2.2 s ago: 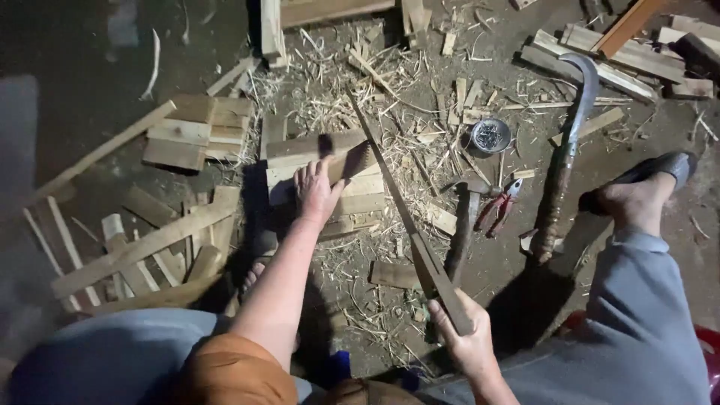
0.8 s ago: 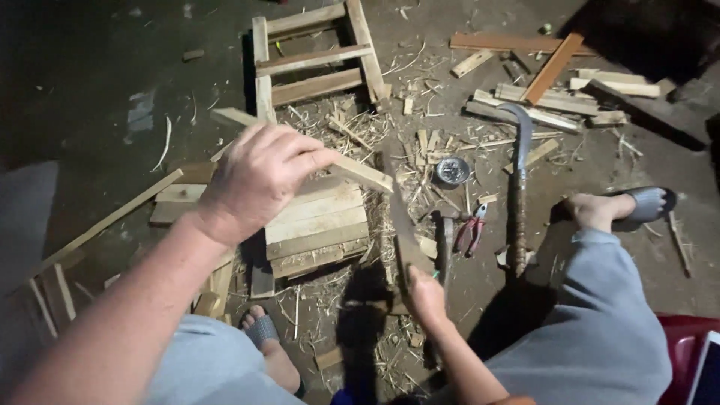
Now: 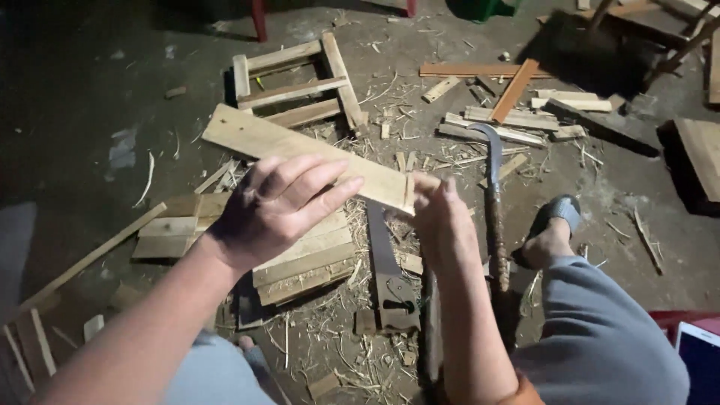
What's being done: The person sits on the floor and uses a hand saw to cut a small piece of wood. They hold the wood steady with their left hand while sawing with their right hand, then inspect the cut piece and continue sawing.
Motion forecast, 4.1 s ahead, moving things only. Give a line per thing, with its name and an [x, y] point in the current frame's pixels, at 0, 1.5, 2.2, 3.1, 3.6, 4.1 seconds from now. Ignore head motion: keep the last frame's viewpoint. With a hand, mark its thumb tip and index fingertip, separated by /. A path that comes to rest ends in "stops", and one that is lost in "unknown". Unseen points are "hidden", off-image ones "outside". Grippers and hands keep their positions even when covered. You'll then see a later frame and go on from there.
short flat wooden plank: [309, 160] [316, 226] [321, 238] [298, 255] [291, 277] [290, 273]
left hand: [338, 195]/[353, 177] [367, 223]/[335, 222] [279, 239]/[281, 202] [297, 278]/[328, 235] [294, 284]/[308, 263] [292, 272]/[299, 271]
right hand: [446, 184]/[393, 186] [422, 218]/[386, 210] [422, 216]/[401, 217] [394, 226]/[366, 224] [377, 248]/[353, 234] [379, 235]/[365, 233]

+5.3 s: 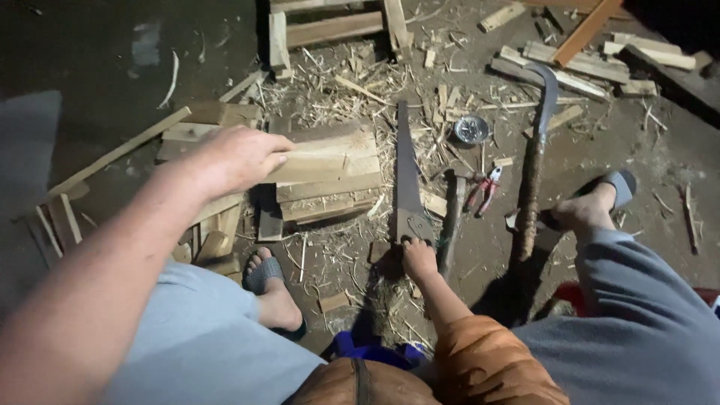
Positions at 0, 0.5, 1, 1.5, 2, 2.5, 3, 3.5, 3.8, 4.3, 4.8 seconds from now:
hand saw with wooden handle: [408, 186] [398, 191] [441, 157] [381, 143] [378, 154] [376, 157] [365, 139] [359, 130] [375, 159] stops
short flat wooden plank: [276, 164] [251, 149] [310, 157] [317, 148] stops
left hand: [287, 159]/[288, 166] [268, 143]/[275, 145] [310, 153]/[315, 152] [318, 141]/[322, 136] [328, 126]/[323, 123] [326, 125]/[326, 130] [327, 123]/[326, 129] [330, 125]/[328, 123] stops
right hand: [407, 258]/[409, 249] [388, 250]/[392, 236] [458, 187]/[464, 185] [409, 182]/[409, 181] [401, 193]/[404, 195] [401, 199]/[403, 193] [383, 178]/[384, 182] [380, 173]/[382, 178] [393, 204]/[399, 213] [393, 205]/[396, 211] [394, 207]/[395, 207]

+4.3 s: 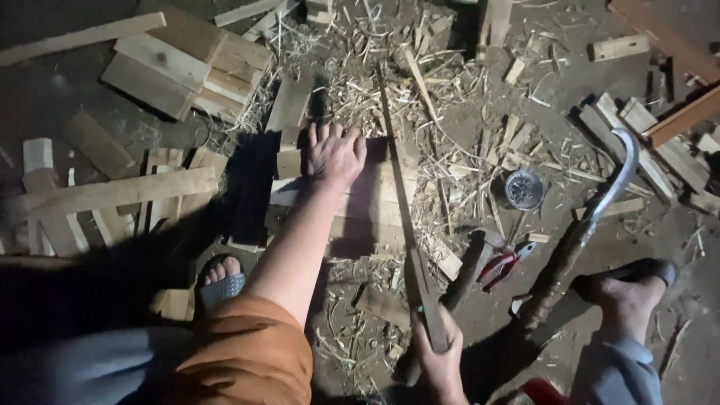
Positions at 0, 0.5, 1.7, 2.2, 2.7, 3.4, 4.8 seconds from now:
hand saw with wooden handle: [406, 220] [407, 227] [400, 186] [403, 203] [402, 201] [403, 211] [405, 207]
right hand: [414, 314]/[416, 322] [415, 321]/[416, 315] [399, 277]/[409, 275] [406, 296]/[413, 286] [408, 300]/[408, 286] [410, 308]/[412, 297] [410, 302]/[414, 301]

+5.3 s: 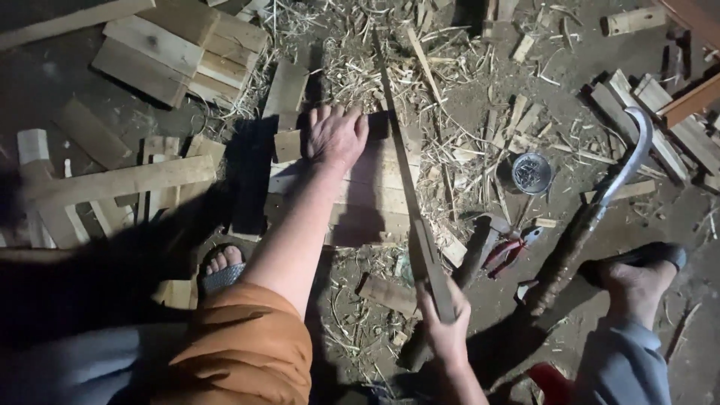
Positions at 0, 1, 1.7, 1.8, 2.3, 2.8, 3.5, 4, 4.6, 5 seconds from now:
hand saw with wooden handle: [408, 189] [407, 190] [396, 136] [393, 117] [392, 113] [393, 114] [405, 189] [409, 197] [463, 230] [529, 273]
short flat wooden plank: [334, 135] [332, 134] [333, 134] [332, 134] [332, 135] [332, 134] [332, 135] [333, 134] [333, 134] [350, 149]
left hand: [364, 116]/[354, 119] [364, 115]/[358, 104] [362, 116]/[356, 119] [360, 117]/[353, 119] [360, 118]/[353, 119] [361, 116]/[354, 116] [363, 115]/[359, 102] [364, 114]/[359, 102] [353, 141]/[347, 107] [363, 140]/[349, 154]
right hand: [409, 282]/[417, 281] [416, 290]/[416, 292] [393, 239]/[404, 232] [391, 220]/[395, 216] [387, 211]/[396, 214] [393, 215]/[398, 217] [415, 288]/[416, 297] [420, 301]/[426, 305] [473, 334]/[476, 356] [519, 382]/[511, 382]

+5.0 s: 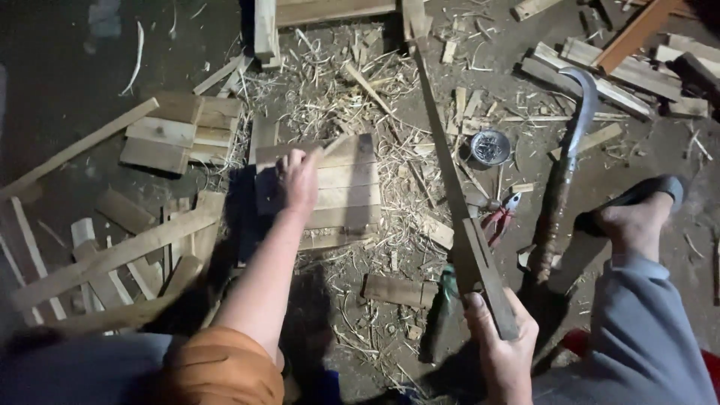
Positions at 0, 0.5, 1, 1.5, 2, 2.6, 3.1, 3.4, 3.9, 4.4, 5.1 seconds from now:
hand saw with wooden handle: [457, 202] [432, 209] [405, 206] [392, 204] [392, 207] [372, 167] [372, 172] [363, 148] [363, 149] [366, 156] [382, 184]
left hand: [318, 150]/[314, 165] [325, 178]/[327, 155] [330, 157]/[324, 153] [336, 134]/[330, 137] [337, 134]/[330, 137] [335, 136]/[330, 140] [336, 137]/[331, 141] [337, 135]/[330, 138] [335, 132]/[327, 142] [335, 136]/[331, 136] [336, 132]/[331, 135]
right hand: [473, 296]/[473, 304] [452, 296]/[454, 312] [426, 290]/[426, 294] [414, 284]/[415, 279] [416, 282]/[423, 292] [392, 237]/[394, 233] [394, 244]/[396, 236] [387, 221]/[390, 216] [382, 231]/[385, 226] [380, 228]/[382, 220] [411, 260]/[413, 266]

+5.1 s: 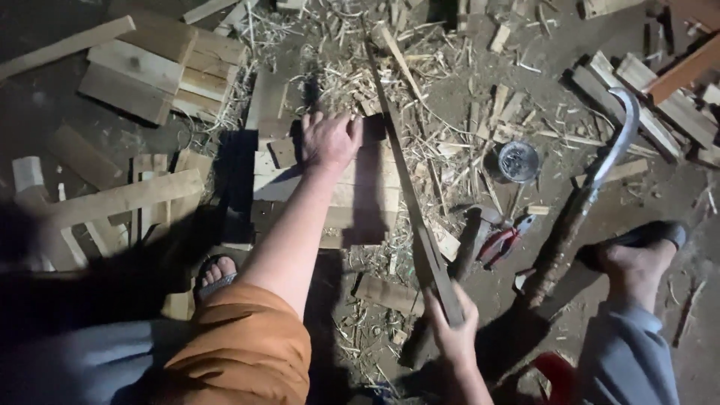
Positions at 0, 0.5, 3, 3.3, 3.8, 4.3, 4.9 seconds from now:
hand saw with wooden handle: [408, 197] [409, 192] [410, 201] [413, 211] [415, 214] [402, 201] [400, 196]
left hand: [361, 116]/[352, 115] [358, 142]/[349, 118] unknown
right hand: [428, 292]/[428, 297] [397, 249]/[417, 236] [393, 251]/[397, 242] [393, 262]/[395, 259] [397, 268]/[401, 267] [388, 253]/[401, 226] [393, 248]/[408, 233]

